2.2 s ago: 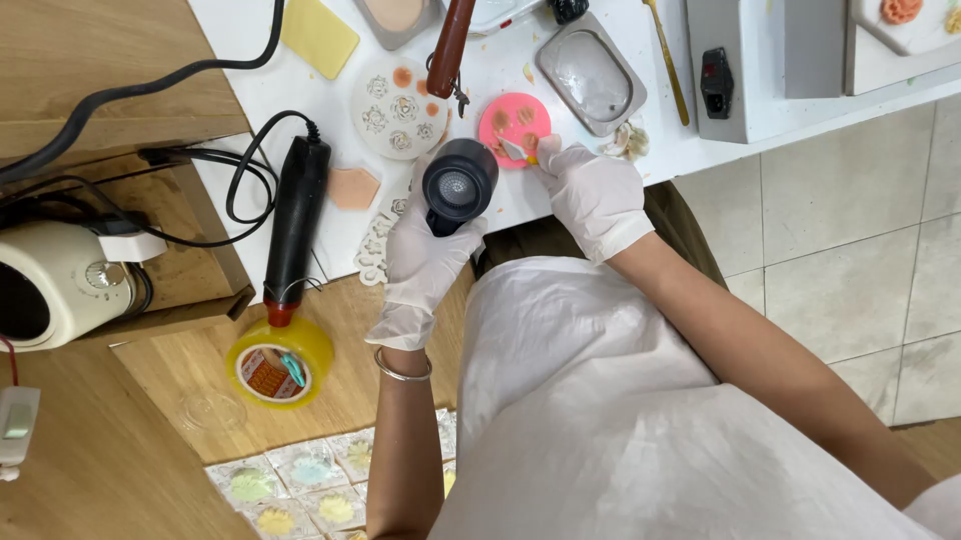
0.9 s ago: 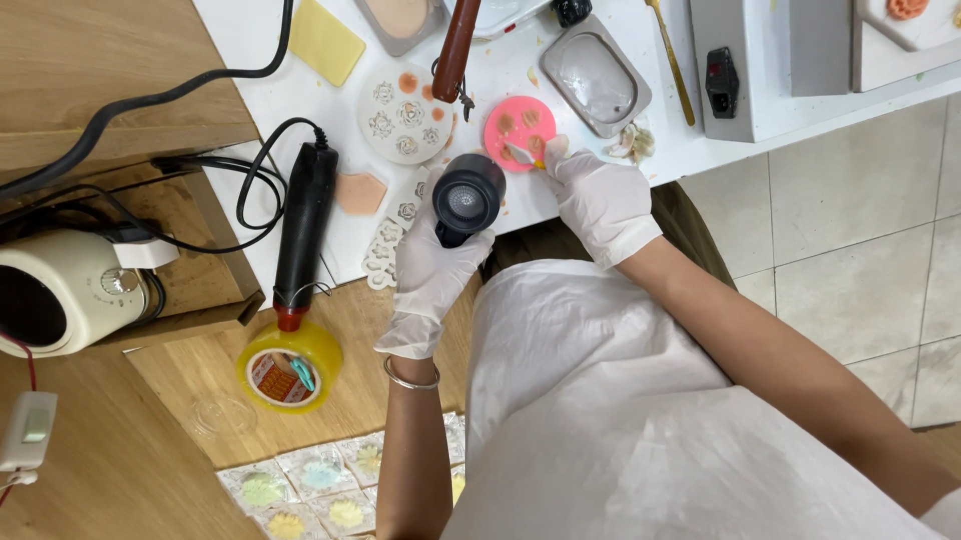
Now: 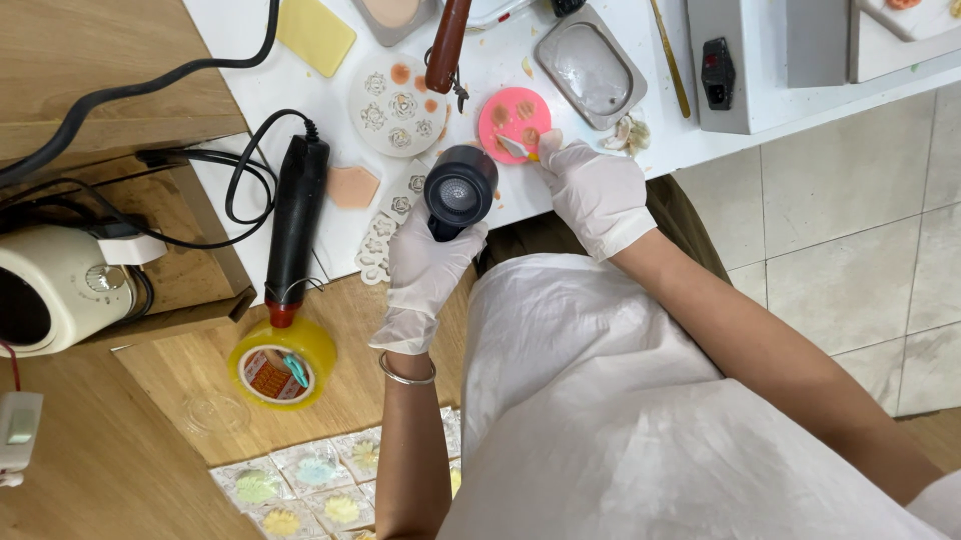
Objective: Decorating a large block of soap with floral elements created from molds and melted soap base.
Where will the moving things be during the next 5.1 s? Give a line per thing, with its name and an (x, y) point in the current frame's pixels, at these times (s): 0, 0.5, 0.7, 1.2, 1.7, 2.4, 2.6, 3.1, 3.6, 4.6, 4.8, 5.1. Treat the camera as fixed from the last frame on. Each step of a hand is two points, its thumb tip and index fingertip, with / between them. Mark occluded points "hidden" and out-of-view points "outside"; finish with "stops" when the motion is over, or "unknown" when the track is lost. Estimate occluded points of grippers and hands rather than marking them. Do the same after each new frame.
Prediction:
right hand: (541, 159)/(544, 149) (546, 164)/(546, 142) (547, 160)/(545, 142) (533, 170)/(546, 165) (537, 174)/(543, 163) (543, 174)/(539, 157) (547, 178)/(539, 152) (543, 172)/(549, 161) (554, 174)/(557, 162) (557, 171)/(560, 155) (564, 175)/(559, 153) (548, 171)/(559, 167)

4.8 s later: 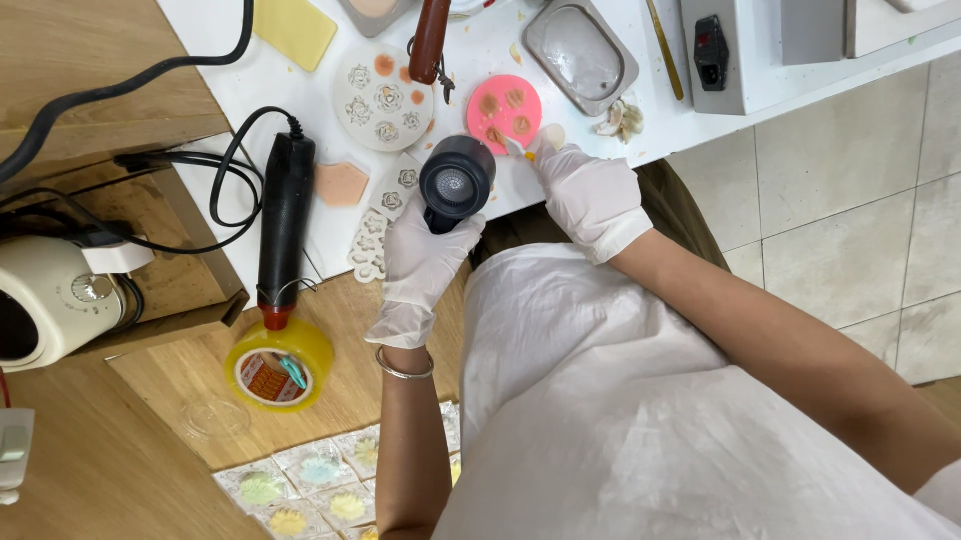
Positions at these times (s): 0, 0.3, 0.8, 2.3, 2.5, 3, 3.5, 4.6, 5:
black handheld fan: (455, 185) (456, 185) (455, 184) (465, 173) (466, 163) (505, 146) (497, 142) (481, 138) (464, 141)
yellow-handled craft knife: (535, 159) (533, 156) (526, 159) (558, 92) (613, 69) outside outside (613, 100) (657, 124)
left hand: (479, 215)/(456, 188) (480, 215)/(459, 190) (478, 217)/(456, 186) (486, 211)/(462, 187) (489, 198)/(464, 170) (503, 193)/(475, 145) (498, 183)/(468, 138) (499, 181)/(473, 151) (486, 186)/(469, 151)
right hand: (555, 169)/(550, 146) (539, 164)/(550, 161) (537, 168)/(548, 169) (568, 111)/(564, 74) (615, 90)/(604, 63) outside outside (616, 113)/(612, 62) (523, 168)/(511, 92)

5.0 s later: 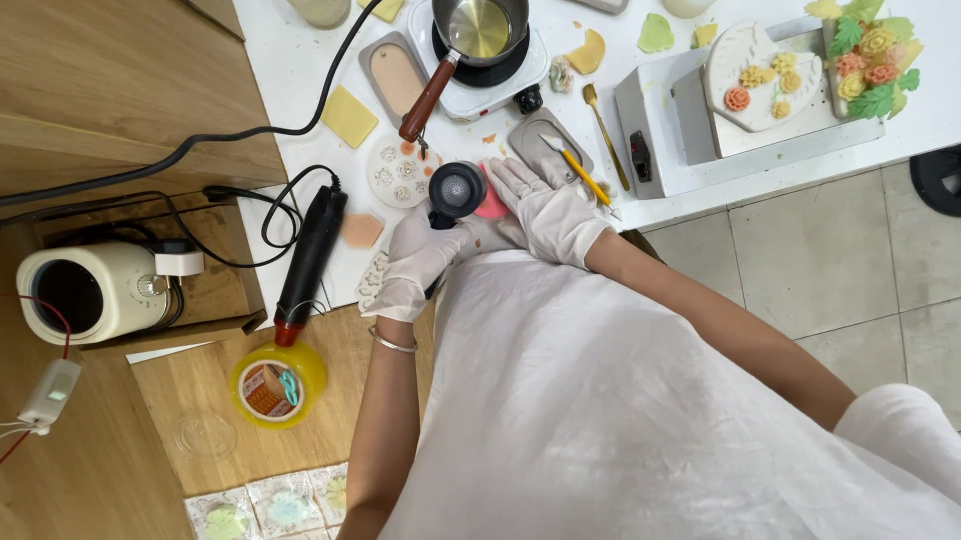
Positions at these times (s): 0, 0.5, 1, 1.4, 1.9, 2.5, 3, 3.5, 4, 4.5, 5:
left hand: (469, 227)/(459, 206) (475, 241)/(461, 220) (475, 238)/(460, 219) (476, 240)/(459, 218) (469, 239)/(452, 222) (466, 236)/(457, 222) (466, 236)/(454, 219) (465, 237)/(455, 215) (471, 239)/(461, 218) (461, 239)/(452, 224) (460, 241)/(451, 223)
right hand: (501, 226)/(493, 170) (495, 229)/(486, 176) (493, 230)/(484, 178) (496, 229)/(483, 173) (488, 226)/(474, 162) (502, 221)/(494, 162) (493, 230)/(478, 169) (488, 232)/(473, 175) (492, 229)/(480, 171) (501, 233)/(490, 176) (496, 241)/(479, 193)

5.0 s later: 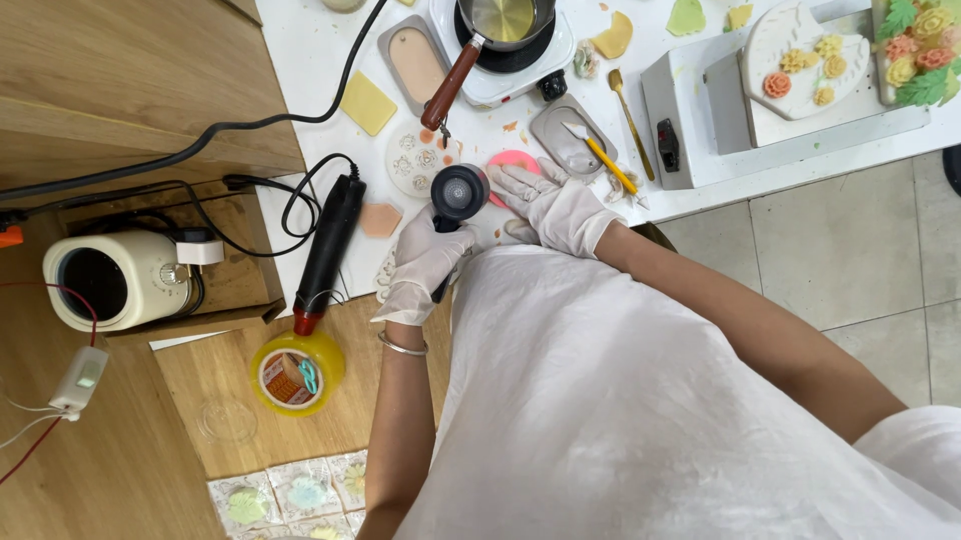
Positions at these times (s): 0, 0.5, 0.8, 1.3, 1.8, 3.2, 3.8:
yellow-handled craft knife: (607, 162) (607, 162) (607, 162) (607, 162) (604, 157) (610, 141) (610, 141)
left hand: (474, 232)/(465, 213) (475, 230)/(466, 215) (478, 230)/(472, 212) (481, 233)/(473, 215) (483, 232)/(474, 211) (474, 226)/(464, 211) (482, 213)/(470, 196)
right hand: (511, 232)/(494, 183) (518, 211)/(516, 150) (528, 215)/(519, 164) (537, 215)/(524, 191) (563, 185)/(570, 187) (490, 224)/(464, 158) (496, 224)/(467, 155)

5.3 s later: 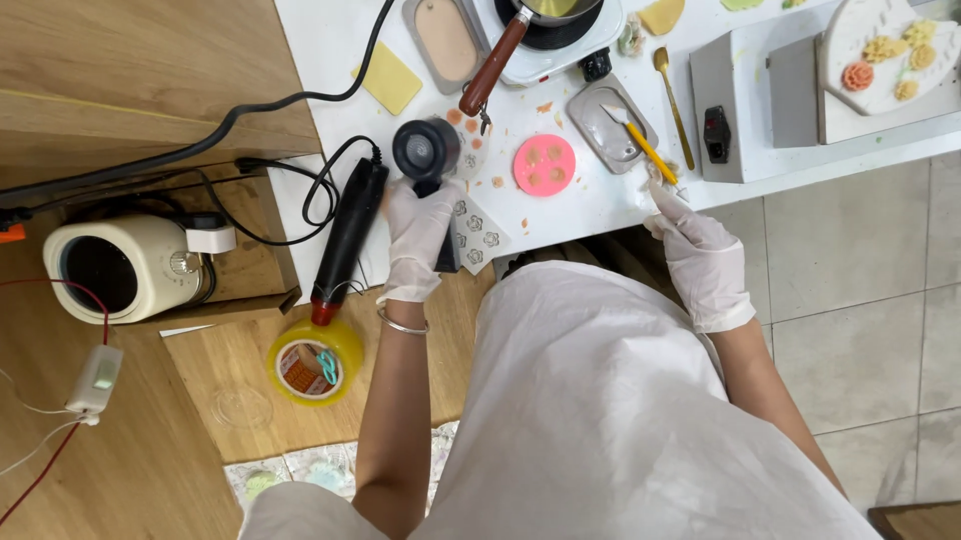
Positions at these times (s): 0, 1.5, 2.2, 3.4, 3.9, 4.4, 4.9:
black handheld fan: (425, 156) (522, 140) (668, 138) (685, 114) (680, 113) (680, 105) (672, 105)
left hand: (458, 184)/(447, 171) (548, 174)/(531, 157) (572, 204)/(559, 188) (623, 148)/(532, 152) (628, 145)/(530, 154) (612, 142)/(530, 154) (528, 166)/(495, 169)
right hand: (660, 221)/(652, 187) (608, 200)/(616, 161) (650, 203)/(653, 156) (695, 175)/(679, 126) (694, 174)/(676, 135) (693, 167)/(675, 118) (685, 166)/(665, 113)

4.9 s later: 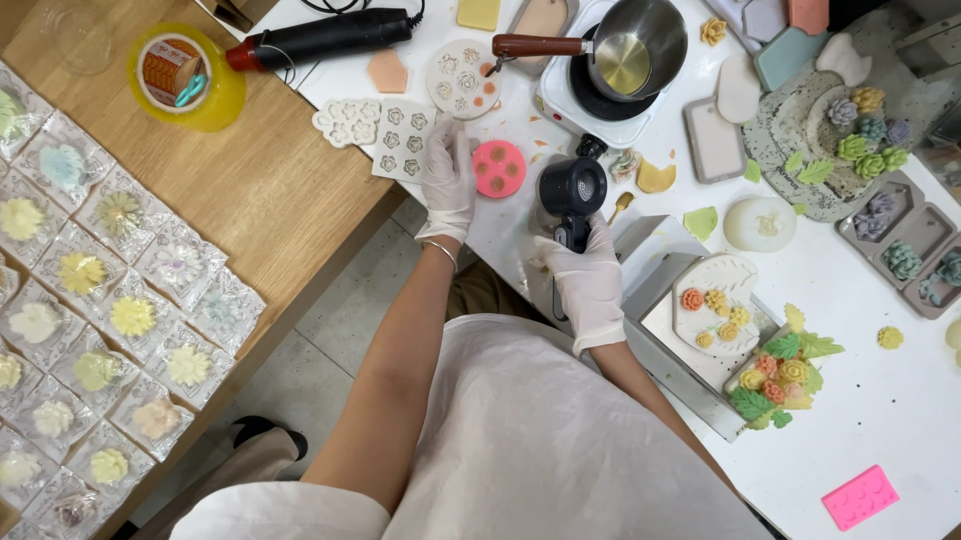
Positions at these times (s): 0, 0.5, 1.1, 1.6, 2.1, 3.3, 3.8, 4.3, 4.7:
left hand: (468, 140)/(450, 118) (481, 148)/(456, 128) (482, 153)/(456, 129) (463, 137)/(456, 131) (481, 147)/(461, 130) (466, 144)/(455, 129) (471, 148)/(454, 128) (461, 131)/(458, 128) (524, 183)/(510, 121)

